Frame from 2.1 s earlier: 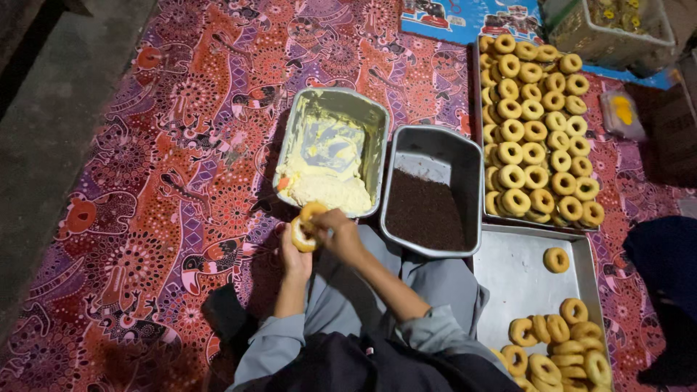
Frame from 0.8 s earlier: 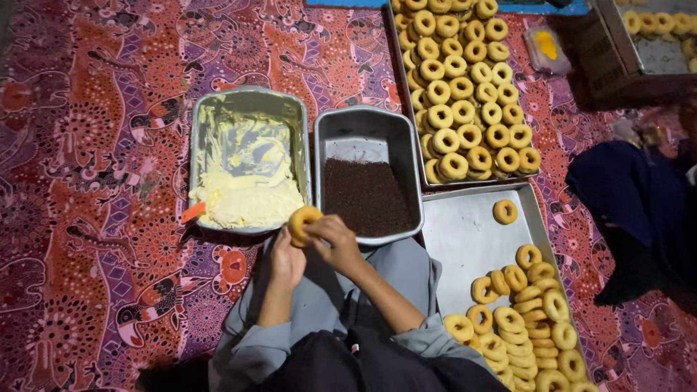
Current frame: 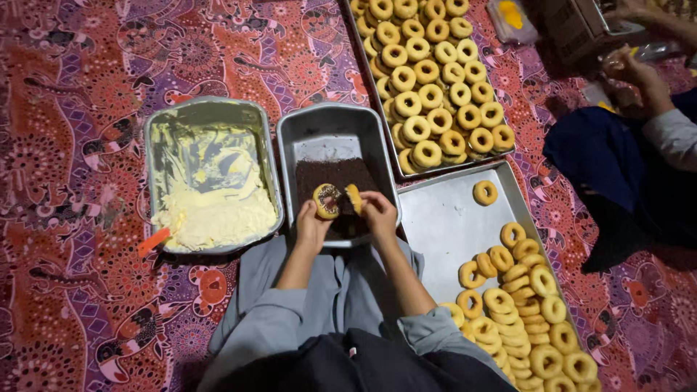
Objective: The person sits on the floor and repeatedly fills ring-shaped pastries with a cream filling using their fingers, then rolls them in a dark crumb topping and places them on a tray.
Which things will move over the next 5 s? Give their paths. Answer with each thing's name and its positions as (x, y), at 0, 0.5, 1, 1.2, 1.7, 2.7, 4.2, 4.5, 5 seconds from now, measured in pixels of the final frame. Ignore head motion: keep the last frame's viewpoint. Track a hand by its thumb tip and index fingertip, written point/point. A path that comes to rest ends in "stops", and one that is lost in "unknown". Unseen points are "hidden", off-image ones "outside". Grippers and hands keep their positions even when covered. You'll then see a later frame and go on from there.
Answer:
ring-shaped pastry: (353, 198) (359, 192) (412, 201) (407, 196) (410, 203) stops
ring-shaped pastry: (327, 200) (355, 205) (415, 209) (413, 204) (420, 213) (420, 213) hidden hidden hidden
ring-shaped pastry: (485, 193) (485, 193) (485, 193) (485, 193) (479, 196) (383, 232) (262, 248) (219, 199) (227, 224)
ring-shaped pastry: hidden hidden hidden hidden hidden (386, 250) (242, 268) (217, 276) (216, 262)
left hand: (312, 201)/(320, 199) (340, 203)/(348, 193) (289, 254)/(292, 248) (285, 254)/(287, 249) (290, 254)/(294, 249) (319, 256)/(334, 247) (224, 275)/(233, 259) (188, 283)/(200, 271) (192, 272)/(202, 256)
right hand: (364, 204)/(361, 195) (369, 195)/(371, 183) (418, 201)/(421, 199) (413, 198)/(423, 199) (467, 202)/(479, 190) (401, 242)/(403, 222) (260, 265)/(257, 255) (223, 214)/(211, 206) (226, 232)/(218, 224)

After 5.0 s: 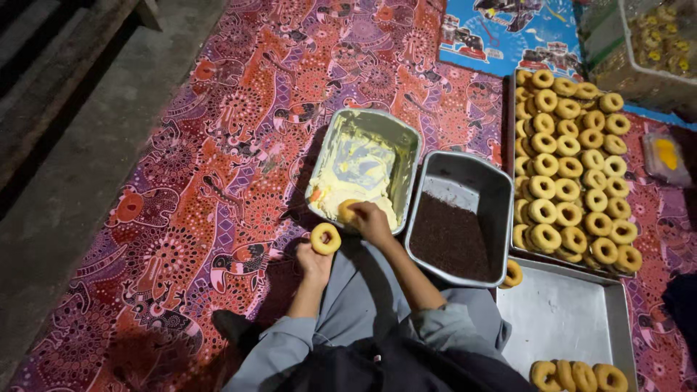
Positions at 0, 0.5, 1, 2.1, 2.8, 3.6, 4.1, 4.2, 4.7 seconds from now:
ring-shaped pastry: (350, 211) (342, 212) (336, 220) (470, 236) (546, 275) (532, 267) stops
ring-shaped pastry: (325, 238) (326, 231) (330, 234) (430, 230) (536, 282) (523, 275) stops
ring-shaped pastry: hidden hidden hidden hidden hidden (570, 367) (505, 299) (447, 279) (351, 236)
ring-shaped pastry: hidden hidden hidden hidden hidden hidden (491, 291) (435, 289) (339, 241)
left hand: (307, 237)/(319, 228) (309, 227)/(322, 220) (313, 226)/(326, 218) (429, 225)/(436, 228) (440, 233)/(435, 213) (417, 261)/(414, 245) (436, 278)/(436, 266) (428, 268)/(434, 264) (327, 235)/(342, 230)
right hand: (354, 216)/(351, 207) (348, 222)/(345, 210) (350, 234)/(342, 221) (480, 247)/(482, 235) (555, 278)/(555, 279) (546, 358)/(573, 353) (529, 299)/(516, 286) (453, 288)/(456, 273) (348, 252)/(355, 240)

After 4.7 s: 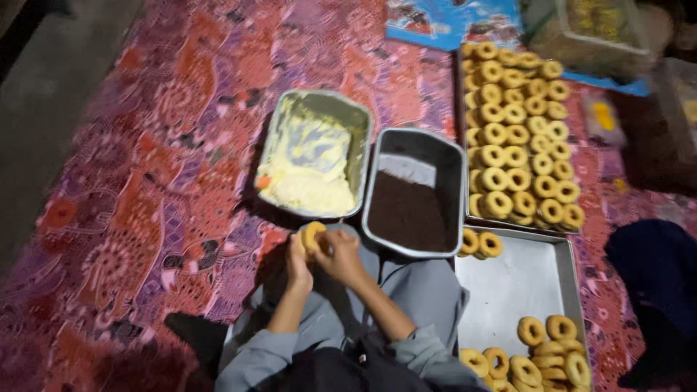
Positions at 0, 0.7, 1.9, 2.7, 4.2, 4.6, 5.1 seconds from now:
ring-shaped pastry: (315, 236) (313, 210) (406, 215) (409, 210) (506, 252) stops
ring-shaped pastry: (305, 242) (292, 243) (347, 230) (381, 223) (498, 259) stops
left hand: (292, 237)/(307, 231) (270, 238)/(284, 229) (345, 229)/(352, 224) (392, 218)/(401, 213) (380, 237)/(380, 228) (375, 245)/(377, 237) (354, 256)/(358, 250)
right hand: (313, 252)/(320, 239) (315, 220)/(312, 210) (407, 227)/(409, 216) (428, 227)/(433, 214) (552, 281)/(600, 278) (539, 336)/(548, 331) (552, 346)/(569, 368)

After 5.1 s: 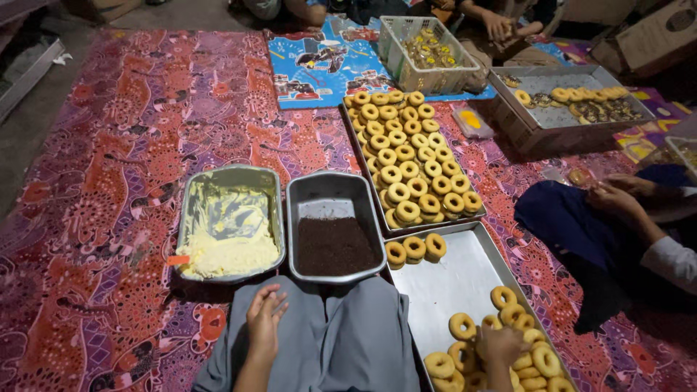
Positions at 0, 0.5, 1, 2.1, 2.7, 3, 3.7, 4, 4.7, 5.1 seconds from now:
ring-shaped pastry: (491, 326) (335, 271) (203, 291) (230, 256) (216, 285) (259, 275) (328, 243) (330, 240) (398, 277) (399, 283)
ring-shaped pastry: hidden (308, 252) (200, 297) (206, 299) (215, 303) (246, 283) (313, 249) (324, 248) (396, 282) (397, 286)
left hand: (272, 296)/(276, 289) (308, 249)/(315, 246) (185, 293)/(204, 282) (189, 305)/(204, 291) (200, 299)/(213, 284) (236, 287)/(246, 274) (305, 254)/(310, 251) (315, 250)/(319, 246) (321, 268)/(316, 249) (323, 280)/(318, 263)
right hand: (485, 315)/(506, 330) (333, 264)/(334, 251) (208, 316)/(198, 295) (222, 265)/(216, 254) (224, 294)/(218, 281) (267, 281)/(266, 269) (335, 246)/(334, 238) (337, 240)/(340, 233) (396, 269)/(407, 277) (441, 325)/(452, 313)

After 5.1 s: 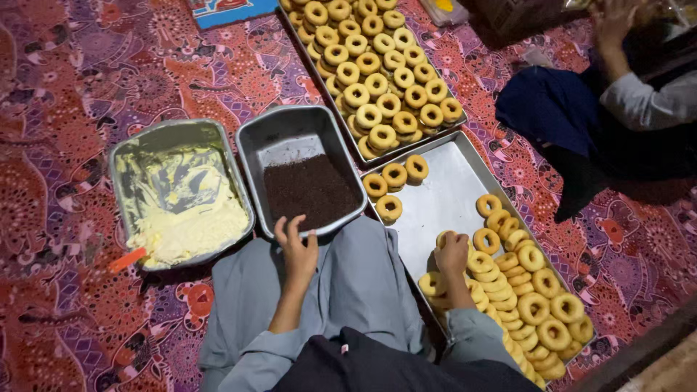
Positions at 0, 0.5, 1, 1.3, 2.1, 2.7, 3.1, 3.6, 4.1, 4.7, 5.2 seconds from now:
ring-shaped pastry: (448, 241) (377, 221) (272, 270) (243, 281) (180, 262) (189, 266) (200, 271) (317, 208) (314, 191) (362, 186) (406, 195)
ring-shaped pastry: hidden (370, 236) (275, 286) (231, 287) (208, 283) (201, 282) (212, 276) (287, 226) (299, 203) (353, 193) (404, 203)
left hand: (313, 232)/(303, 217) (316, 242)/(335, 237) (240, 277)/(267, 262) (223, 290)/(226, 286) (180, 294)/(193, 279) (173, 295)/(190, 275) (190, 287)/(202, 268) (279, 228)/(282, 227) (285, 206)/(292, 202) (296, 204)/(274, 190) (310, 209)/(294, 194)
right hand: (436, 246)/(446, 234) (391, 223)/(385, 214) (273, 272)/(281, 257) (245, 278)/(240, 267) (190, 269)/(178, 261) (201, 271)/(189, 265) (216, 277)/(201, 271) (313, 208)/(313, 202) (324, 190)/(317, 179) (367, 190)/(368, 188) (409, 191)/(414, 195)

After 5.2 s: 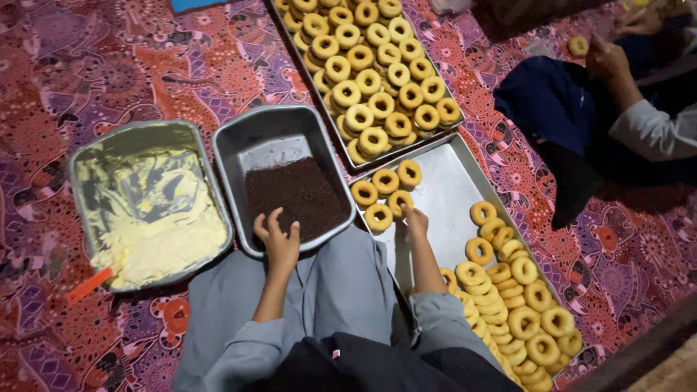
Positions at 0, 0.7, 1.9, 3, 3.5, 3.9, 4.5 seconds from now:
ring-shaped pastry: hidden (467, 203) (141, 300) (194, 267) (310, 205) (277, 211) (391, 183)
ring-shaped pastry: hidden (456, 214) (173, 309) (197, 287) (277, 217) (278, 218) (381, 189)
left hand: (296, 224)/(279, 208) (294, 239)/(292, 226) (146, 319)/(161, 297) (176, 296)/(192, 275) (283, 227)/(276, 222) (264, 220)/(275, 212) (283, 220)/(262, 203)
right hand: (404, 200)/(409, 203) (461, 195)/(462, 203) (163, 308)/(149, 306) (214, 281)/(194, 273) (318, 205)/(316, 201) (287, 226)/(282, 215) (397, 188)/(394, 185)

